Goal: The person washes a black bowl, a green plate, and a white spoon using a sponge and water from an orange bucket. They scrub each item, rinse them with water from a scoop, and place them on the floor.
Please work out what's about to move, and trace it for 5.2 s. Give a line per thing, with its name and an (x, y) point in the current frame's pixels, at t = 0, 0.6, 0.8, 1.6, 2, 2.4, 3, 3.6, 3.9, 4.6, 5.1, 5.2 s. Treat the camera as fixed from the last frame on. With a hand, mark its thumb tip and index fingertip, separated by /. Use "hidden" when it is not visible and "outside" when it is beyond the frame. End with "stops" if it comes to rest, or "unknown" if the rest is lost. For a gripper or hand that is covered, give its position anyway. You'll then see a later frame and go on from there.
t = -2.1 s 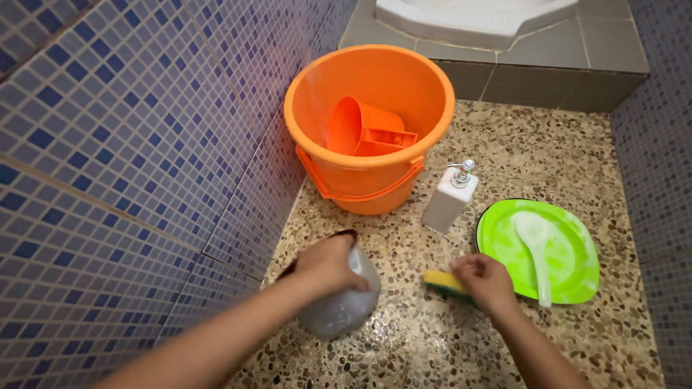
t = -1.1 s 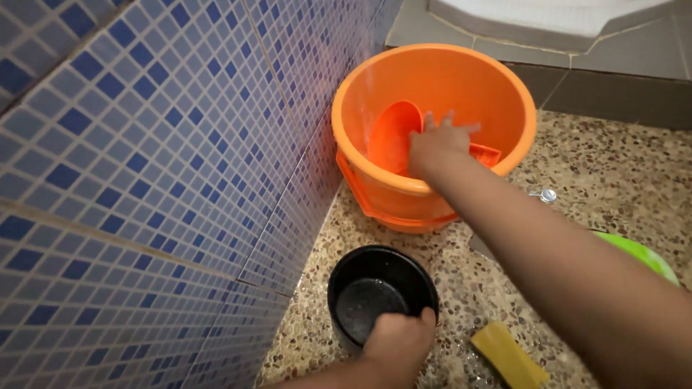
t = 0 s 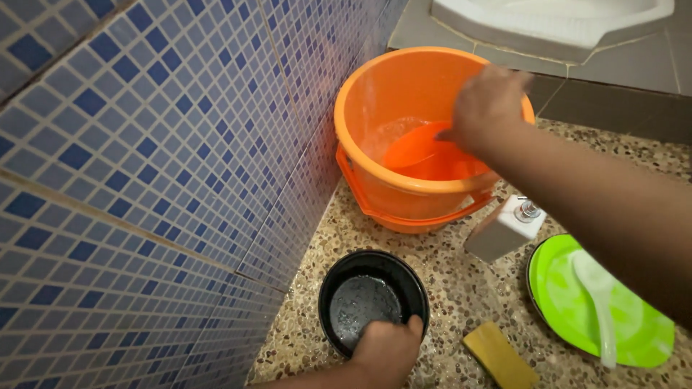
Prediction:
black bowl with silver outside: (373, 303) (396, 293) (413, 289) (465, 297) (460, 300) (449, 297) (438, 305) (438, 303) (431, 301) stops
orange water scoop: (430, 155) (410, 153) (417, 146) (446, 92) (514, 83) (531, 113) (475, 131) (474, 132) (469, 132) (469, 127) stops
left hand: (402, 362)/(410, 326) (408, 373)/(427, 332) (414, 360)/(434, 339) (424, 334)/(447, 337) (494, 342)/(455, 312) (461, 330)/(461, 284) (451, 325)/(441, 287) (440, 319)/(449, 279) (432, 296)/(439, 275) (423, 280)/(419, 282) (428, 285)/(425, 290) (427, 286)/(423, 291)
right hand: (431, 137)/(479, 111) (434, 172)/(440, 178) (463, 127)/(453, 162) (448, 176)/(474, 190) (473, 204)/(493, 232) (480, 208)/(493, 246) (453, 217)/(456, 214) (444, 217)/(453, 219) (449, 213)/(458, 218) (447, 213)/(452, 217) stops

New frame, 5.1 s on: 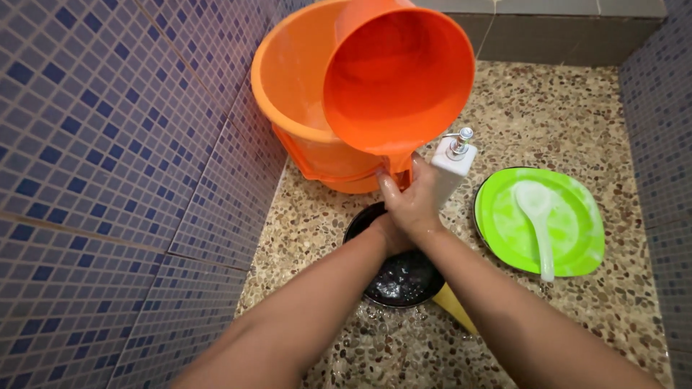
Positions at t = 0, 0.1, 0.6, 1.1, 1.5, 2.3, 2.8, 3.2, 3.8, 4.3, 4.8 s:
orange water scoop: (398, 80) (397, 81) (398, 82) (394, 82) (395, 84) (392, 83) (388, 81) (363, 79) (343, 122) stops
left hand: (392, 246)/(390, 251) (391, 248)/(389, 253) (387, 246)/(387, 253) (395, 242)/(395, 250) (396, 244)/(396, 250) (393, 249)/(389, 248) (391, 250)/(380, 246) (383, 271)/(373, 264) (368, 255)/(370, 243) (360, 232)/(360, 227) (358, 228)/(363, 222)
right hand: (375, 170)/(384, 171) (376, 171)/(385, 173) (377, 170)/(383, 171) (381, 170)/(387, 170) (377, 169)/(382, 170) (375, 168)/(379, 169) (375, 169)/(381, 170) (350, 146)/(360, 146) (381, 243)/(386, 243) (391, 260)/(388, 255) (391, 252)/(397, 252)

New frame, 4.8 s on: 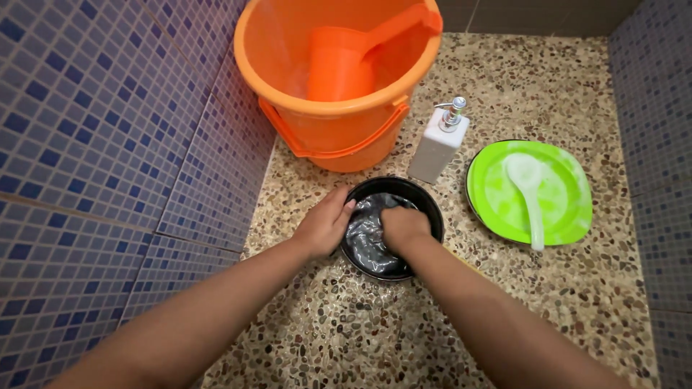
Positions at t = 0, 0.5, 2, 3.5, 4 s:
right hand: (386, 227)/(392, 227) (385, 228)/(388, 230) (385, 248)/(382, 243) (381, 246)/(387, 225) (360, 251)/(359, 251)

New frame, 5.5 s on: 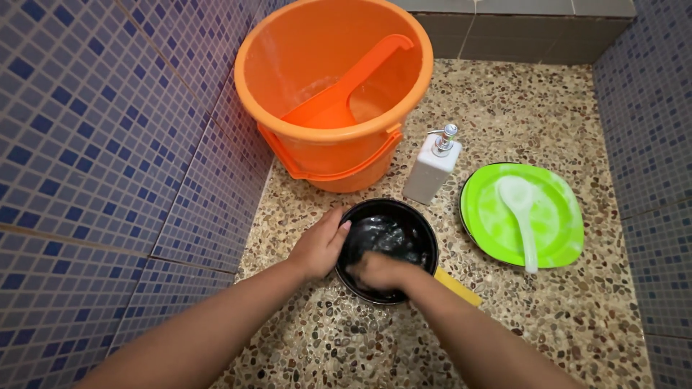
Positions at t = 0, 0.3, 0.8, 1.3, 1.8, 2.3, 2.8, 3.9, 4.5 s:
left hand: (350, 224)/(352, 216) (352, 222)/(354, 211) (369, 250)/(366, 252) (376, 285)/(366, 285) (342, 288)/(328, 273) (336, 274)/(326, 265) (349, 265)/(354, 248) (364, 305)/(348, 265) (368, 304)/(351, 269)
right hand: (354, 270)/(363, 279) (378, 251)/(371, 227) (373, 270)/(383, 266) (386, 277)/(392, 279) (382, 295)/(426, 288) (390, 318)/(410, 312) (392, 321)/(412, 302) (369, 256)/(382, 278) (385, 262)/(393, 262)

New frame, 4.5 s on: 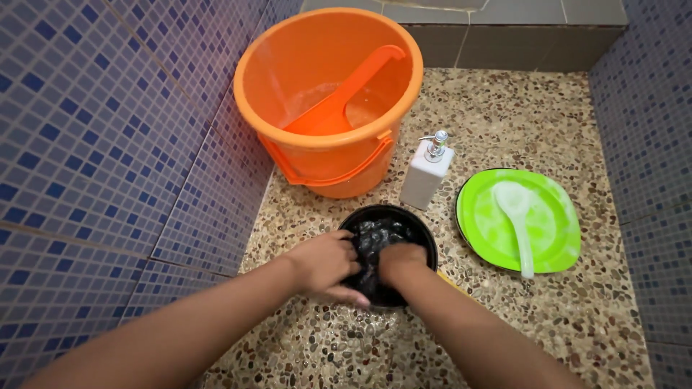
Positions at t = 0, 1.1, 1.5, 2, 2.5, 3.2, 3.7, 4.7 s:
black bowl with silver outside: (386, 256) (340, 285) (322, 290) (318, 283) (291, 256) (303, 246) (424, 243) (464, 196)
orange water scoop: (322, 117) (322, 117) (322, 117) (330, 121) (329, 115) (299, 70) outside (529, 7)
left hand: (360, 310)/(346, 275) (343, 227)/(335, 244) (326, 232)/(318, 247) (327, 224)/(313, 234) (308, 175)/(299, 177) (309, 170)/(307, 180) (389, 184)/(390, 197) (484, 136)/(456, 145)
right hand: (382, 269)/(389, 270) (417, 168)/(400, 165) (314, 130)/(331, 69) (357, 96)/(365, 80) (350, 102)/(355, 101) (327, 92)/(345, 109) (387, 105)/(397, 103) (532, 97)/(551, 91)

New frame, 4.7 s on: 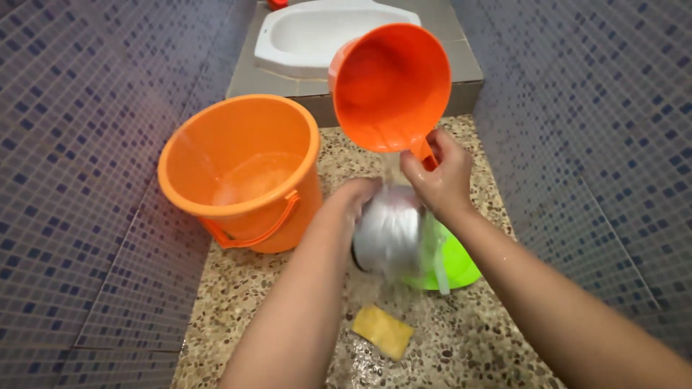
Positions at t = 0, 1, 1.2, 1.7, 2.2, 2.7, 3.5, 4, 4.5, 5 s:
black bowl with silver outside: (396, 231) (400, 250) (397, 245) (417, 200) (432, 217) (464, 205) (465, 226) (453, 225) (471, 236) (432, 252)
orange water scoop: (390, 88) (417, 97) (410, 101) (431, 81) (298, 110) (266, 146) (263, 189) (230, 134) (326, 54) (420, 54)
left hand: (399, 178)/(382, 187) (422, 203)/(390, 206) (429, 231)/(397, 203) (425, 230)/(434, 208) (422, 203)/(412, 181) (400, 209)/(397, 199) (386, 207)/(394, 208) (403, 209)/(405, 212) (430, 234)/(422, 230) (443, 249)/(433, 221)
right hand: (406, 151)/(418, 145) (435, 156)/(451, 145) (449, 155)/(464, 133) (489, 134)/(500, 117) (356, 157)/(357, 125) (308, 153)/(308, 153) (279, 185)/(285, 171) (253, 154)/(268, 162) (338, 145)/(352, 143) (422, 133)/(430, 136)

